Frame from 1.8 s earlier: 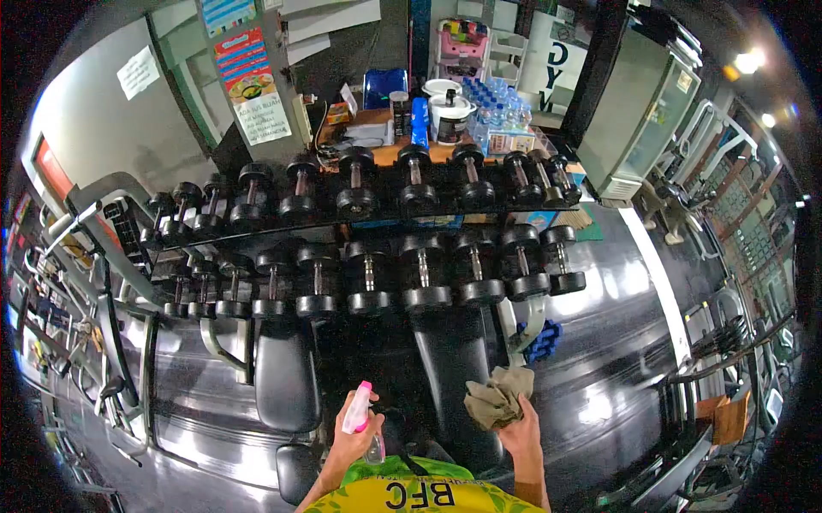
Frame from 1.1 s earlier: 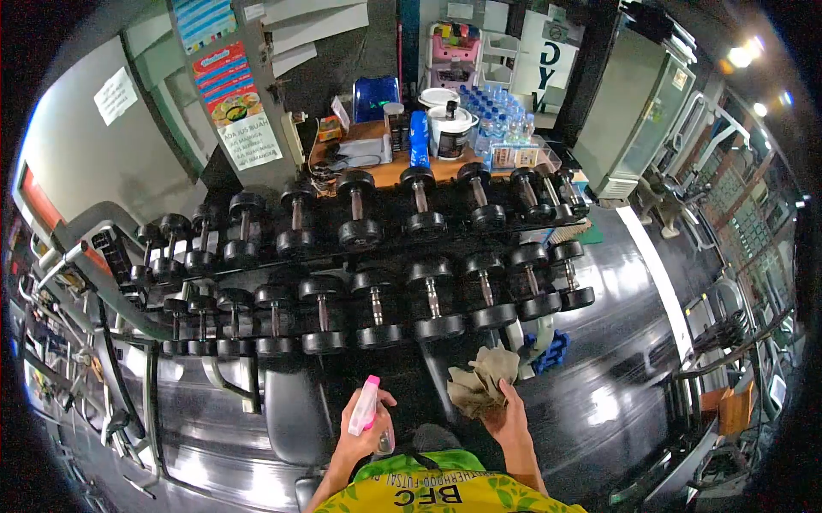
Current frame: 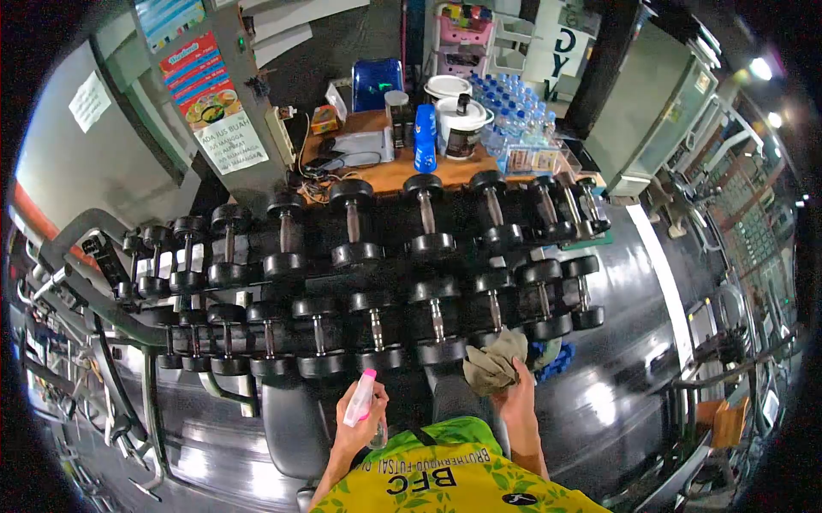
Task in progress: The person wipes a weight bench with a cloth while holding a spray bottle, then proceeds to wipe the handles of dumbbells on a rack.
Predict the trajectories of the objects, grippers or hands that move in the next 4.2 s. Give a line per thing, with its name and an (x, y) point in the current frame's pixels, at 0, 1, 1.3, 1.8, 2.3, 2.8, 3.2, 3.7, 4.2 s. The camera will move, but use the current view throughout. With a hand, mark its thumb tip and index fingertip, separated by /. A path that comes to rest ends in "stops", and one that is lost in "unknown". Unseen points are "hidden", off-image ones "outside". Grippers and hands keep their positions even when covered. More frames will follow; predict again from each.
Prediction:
clear spray bottle with pink and white nozzle: (363, 403) (419, 258) (409, 244) (406, 200) (415, 190) (422, 235) (427, 235) stops
olive-gray cleaning cloth: (495, 362) (502, 228) (491, 231) (488, 217) (473, 201) (407, 183) (405, 184) (444, 169) (421, 163)
left hand: (383, 398)/(380, 392) (433, 258)/(423, 243) (424, 240)/(416, 233) (419, 196)/(415, 196) (427, 184)/(424, 191) (433, 230)/(432, 230) (438, 230)/(436, 232) stops
right hand: (517, 359)/(500, 351) (518, 217)/(500, 218) (507, 220)/(489, 222) (503, 208)/(491, 209) (487, 197)/(485, 197) (404, 196)/(394, 189) (407, 197)/(397, 193) (446, 165)/(450, 163) (419, 151)/(418, 153)

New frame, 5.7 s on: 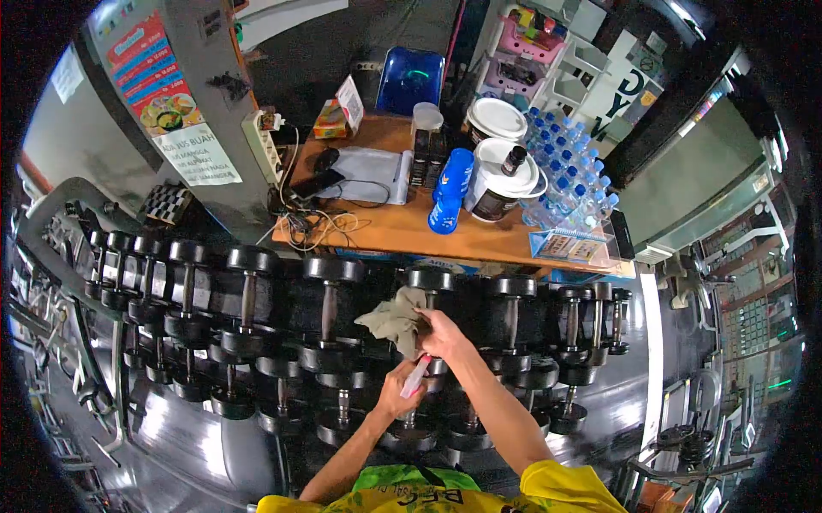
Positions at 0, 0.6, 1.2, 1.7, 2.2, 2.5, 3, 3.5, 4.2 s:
clear spray bottle with pink and white nozzle: (414, 381) (415, 382) (397, 382) (405, 383) (398, 397) stops
olive-gray cleaning cloth: (396, 321) (476, 289) (488, 370) (482, 343) (421, 330) (431, 323) (377, 342) (434, 340) (382, 343)
left hand: (422, 382)/(423, 372) (421, 385)/(424, 377) (412, 387)/(409, 388) (417, 381)/(410, 383) (411, 397)/(406, 395) (410, 400)/(410, 396) (407, 392)/(404, 376) (408, 388)/(400, 370) (403, 390)/(400, 377)
right hand: (415, 309)/(404, 307) (500, 292)/(490, 283) (501, 377)/(497, 366) (486, 350)/(490, 338) (425, 344)/(418, 331) (437, 316)/(438, 313) (393, 350)/(391, 338) (456, 344)/(457, 331) (394, 351)/(388, 344)

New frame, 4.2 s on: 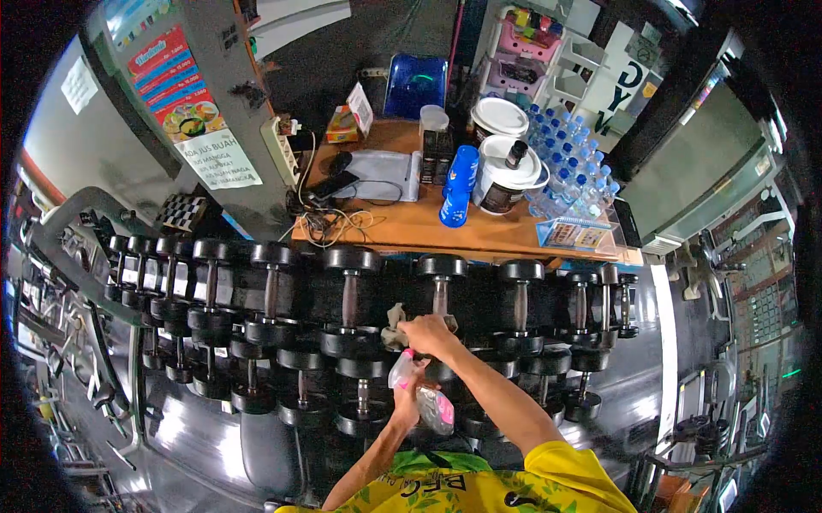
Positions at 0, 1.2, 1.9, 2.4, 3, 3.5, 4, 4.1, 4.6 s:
clear spray bottle with pink and white nozzle: (410, 377) (430, 404) (409, 434) (385, 439) (381, 438) (384, 433) (367, 440) (369, 440) (386, 437)
olive-gray cleaning cloth: (399, 328) (507, 370) (417, 328) (446, 345) (459, 355) (427, 369) (400, 349) (407, 343) (493, 377)
left hand: (420, 369)/(417, 358) (445, 399)/(440, 403) (428, 426)/(425, 428) (403, 434)/(400, 433) (398, 433)/(397, 434) (402, 430)/(399, 428) (383, 435)/(382, 434) (385, 436)/(384, 435) (401, 443)/(393, 427)
right hand: (411, 335)/(405, 329) (516, 374)/(519, 365) (402, 351)/(401, 348) (466, 365)/(464, 351) (464, 352)/(460, 345) (420, 390)/(416, 377) (420, 344)/(416, 340) (425, 353)/(425, 345) (505, 385)/(500, 374)

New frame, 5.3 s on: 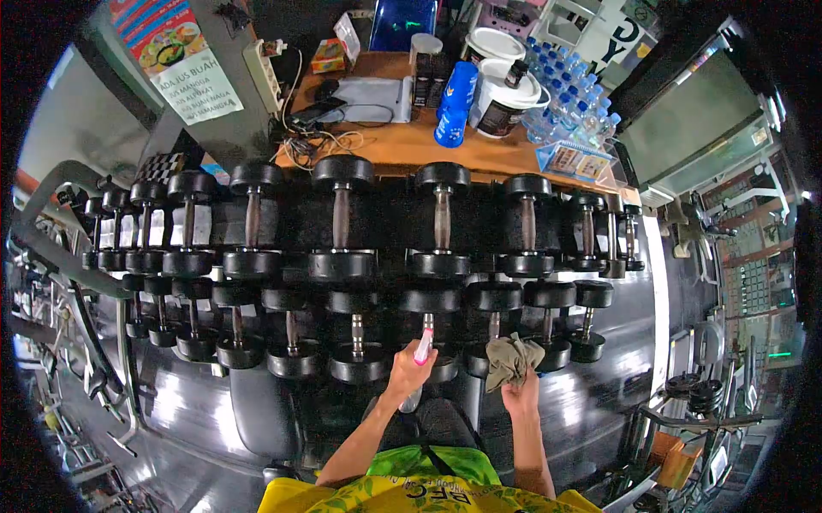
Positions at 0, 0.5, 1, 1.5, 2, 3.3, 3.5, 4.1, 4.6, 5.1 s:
clear spray bottle with pink and white nozzle: (423, 349) (427, 341) (402, 362) (410, 366) (397, 362) (398, 364) (399, 361) (408, 371) (417, 372) (416, 383)
olive-gray cleaning cloth: (512, 360) (492, 309) (400, 291) (459, 309) (426, 304) (399, 294) (396, 293) (415, 299) (434, 305) (456, 300)
left hand: (437, 353)/(427, 350) (436, 342)/(429, 345) (416, 358)/(413, 361) (424, 362)/(421, 364) (413, 361)/(409, 360) (411, 362)/(408, 363) (413, 359)/(409, 359) (422, 367)/(418, 369) (431, 368)/(427, 368) (430, 378)/(427, 379)
right hand: (529, 361)/(521, 354) (490, 316)/(497, 303) (396, 318)/(397, 317) (458, 310)/(457, 300) (432, 318)/(418, 308) (440, 284)/(442, 284) (445, 288)/(447, 288) (418, 297)/(419, 293) (449, 316)/(436, 308) (454, 320)/(455, 302)

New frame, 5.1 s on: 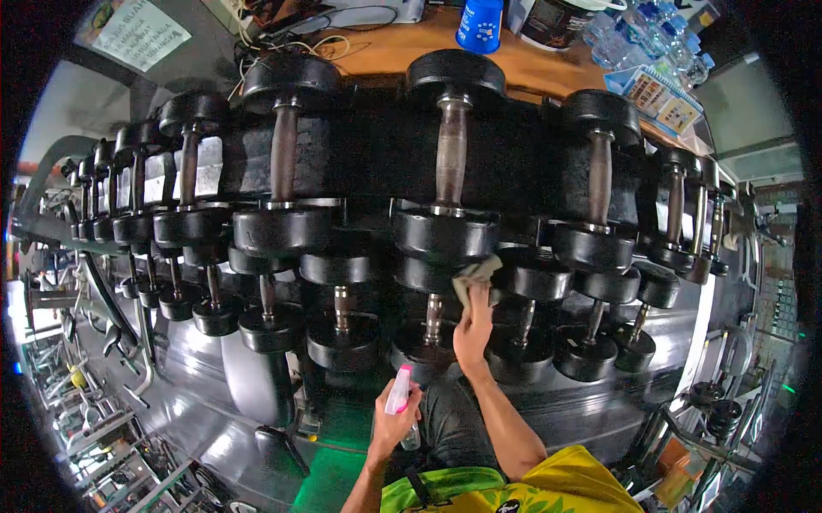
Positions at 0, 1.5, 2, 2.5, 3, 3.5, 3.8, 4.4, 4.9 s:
clear spray bottle with pink and white nozzle: (399, 394) (338, 413) (335, 422) (335, 423) (383, 398) (395, 392) (392, 406) (374, 422) (380, 422)
olive-gray cleaning cloth: (475, 278) (463, 292) (404, 310) (396, 286) (536, 332) (466, 298) (434, 334) (417, 324) (424, 339)
left hand: (419, 390)/(415, 390) (355, 415)/(353, 412) (354, 425)/(349, 421) (352, 425)/(351, 421) (395, 399)/(392, 399) (408, 397)/(404, 391) (404, 406)/(400, 403) (390, 419)/(388, 420) (395, 421)/(392, 420)
right hand: (469, 307)/(473, 282) (470, 278)/(467, 276) (420, 311)/(418, 303) (416, 287)/(413, 278) (554, 341)/(549, 323) (454, 326)/(456, 323) (437, 346)/(416, 335) (394, 337)/(390, 330) (447, 329)/(450, 325)

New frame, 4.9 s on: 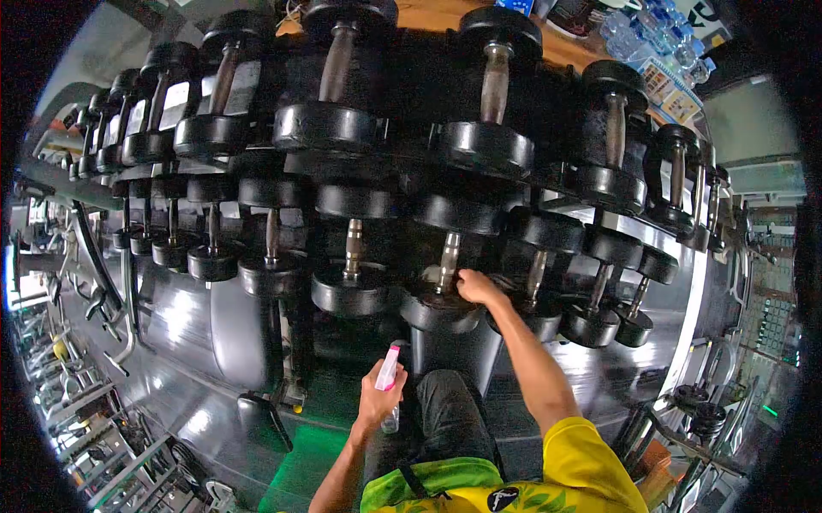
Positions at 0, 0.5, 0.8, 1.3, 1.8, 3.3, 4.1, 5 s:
clear spray bottle with pink and white nozzle: (388, 372) (385, 373) (383, 375) (394, 375) (397, 382) (380, 388) (393, 409) (395, 407)
olive-gray cleaning cloth: (439, 284) (451, 299) (443, 281) (473, 281) (465, 285) (467, 311) (427, 312) (437, 349)
left hand: (405, 371)/(401, 371) (401, 371)/(397, 372) (400, 373)/(394, 373) (411, 372)/(408, 372) (416, 380)/(412, 379) (395, 391)/(393, 388) (409, 408)/(406, 405) (411, 405)/(409, 403)
right hand: (458, 282)/(460, 280) (463, 281)/(450, 274) (397, 282)/(402, 279) (478, 289)/(477, 286) (478, 288)/(465, 284) (472, 326)/(474, 309) (413, 339)/(402, 327) (443, 344)/(440, 338)

